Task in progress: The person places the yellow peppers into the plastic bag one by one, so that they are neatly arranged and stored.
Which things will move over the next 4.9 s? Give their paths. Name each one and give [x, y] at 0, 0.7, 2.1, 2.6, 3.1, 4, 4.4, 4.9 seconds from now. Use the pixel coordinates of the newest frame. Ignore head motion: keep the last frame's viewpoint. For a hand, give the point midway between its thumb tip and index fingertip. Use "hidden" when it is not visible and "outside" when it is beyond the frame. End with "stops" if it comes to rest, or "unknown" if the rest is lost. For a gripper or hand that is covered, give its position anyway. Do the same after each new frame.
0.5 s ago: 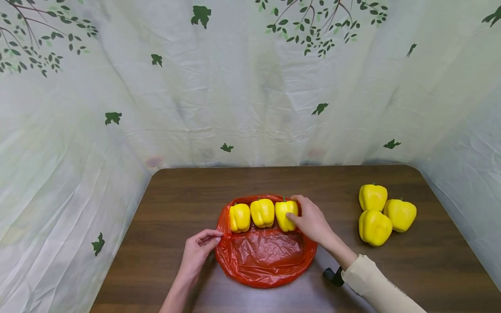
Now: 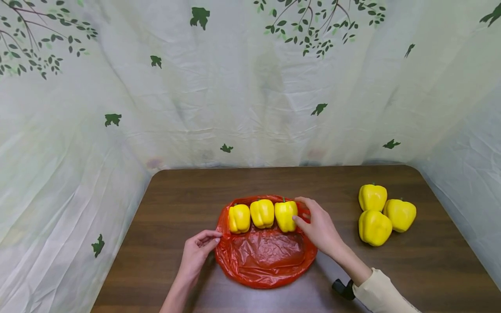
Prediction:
yellow bell pepper: [375, 228] [375, 228] [375, 228] [375, 228] [375, 227] [373, 227] [372, 229] [365, 230]
right hand: [287, 209] [309, 216] [364, 232] [375, 228] [372, 223] [370, 222] [369, 224] [361, 225]

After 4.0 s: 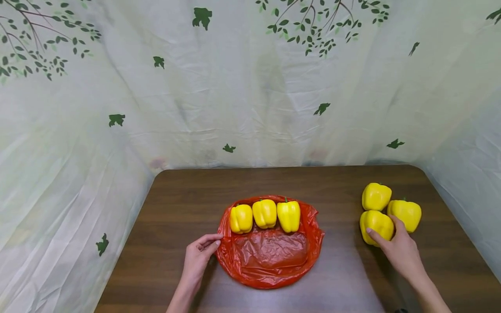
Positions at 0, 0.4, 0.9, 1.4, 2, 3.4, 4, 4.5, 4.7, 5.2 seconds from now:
yellow bell pepper: [377, 228] [375, 230] [368, 231] [350, 225] [322, 226] [274, 244] [261, 247] [255, 249] [254, 249] [250, 249]
right hand: [373, 222] [372, 224] [364, 226] [347, 219] [316, 223] [268, 240] [257, 243] [250, 244] [248, 244] [243, 244]

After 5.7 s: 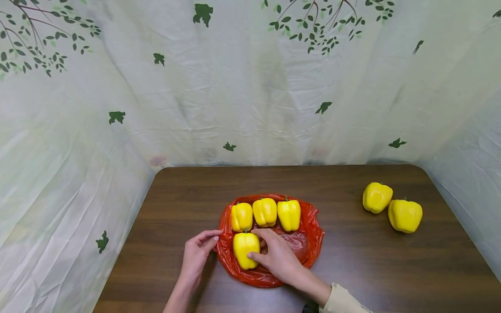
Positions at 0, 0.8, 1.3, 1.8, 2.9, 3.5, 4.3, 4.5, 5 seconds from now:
right hand: [242, 243] [239, 242] [241, 242] [256, 242] [317, 230] [353, 229] [385, 219] [392, 217] [402, 210]

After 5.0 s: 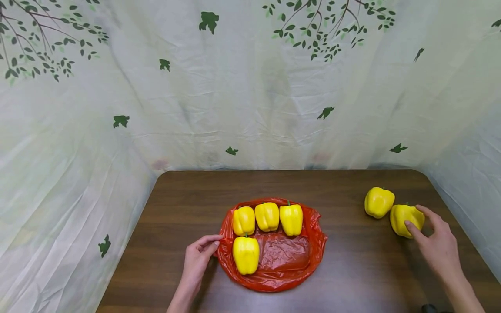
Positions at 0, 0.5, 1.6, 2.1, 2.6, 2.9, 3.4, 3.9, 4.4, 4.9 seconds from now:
yellow bell pepper: [407, 221] [407, 221] [407, 221] [408, 224] [407, 227] [403, 226] [393, 229] [379, 227] [361, 228] [349, 229]
right hand: [405, 214] [408, 209] [408, 210] [409, 215] [407, 220] [403, 221] [394, 223] [381, 221] [364, 222] [351, 224]

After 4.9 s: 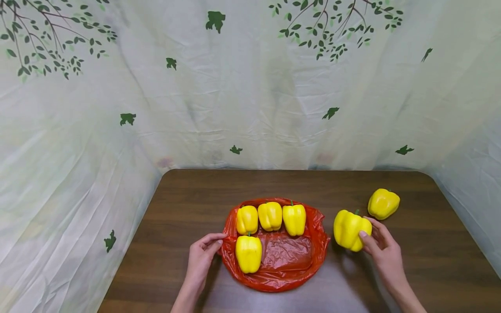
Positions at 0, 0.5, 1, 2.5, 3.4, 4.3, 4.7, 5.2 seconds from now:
yellow bell pepper: [352, 230] [339, 234] [327, 236] [289, 247] [275, 251] stops
right hand: [355, 225] [341, 225] [326, 226] [285, 236] [271, 241] [269, 247] stops

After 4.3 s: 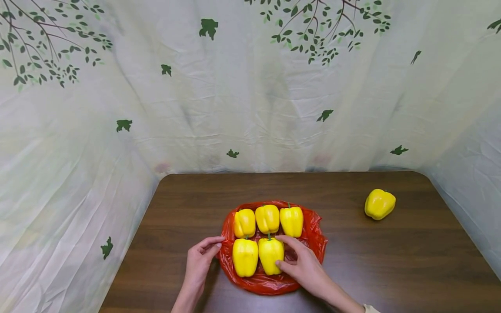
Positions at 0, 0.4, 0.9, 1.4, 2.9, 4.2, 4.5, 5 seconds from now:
right hand: [267, 249] [266, 249] [269, 248] [279, 243] [344, 225] [381, 204] [385, 197] [381, 197]

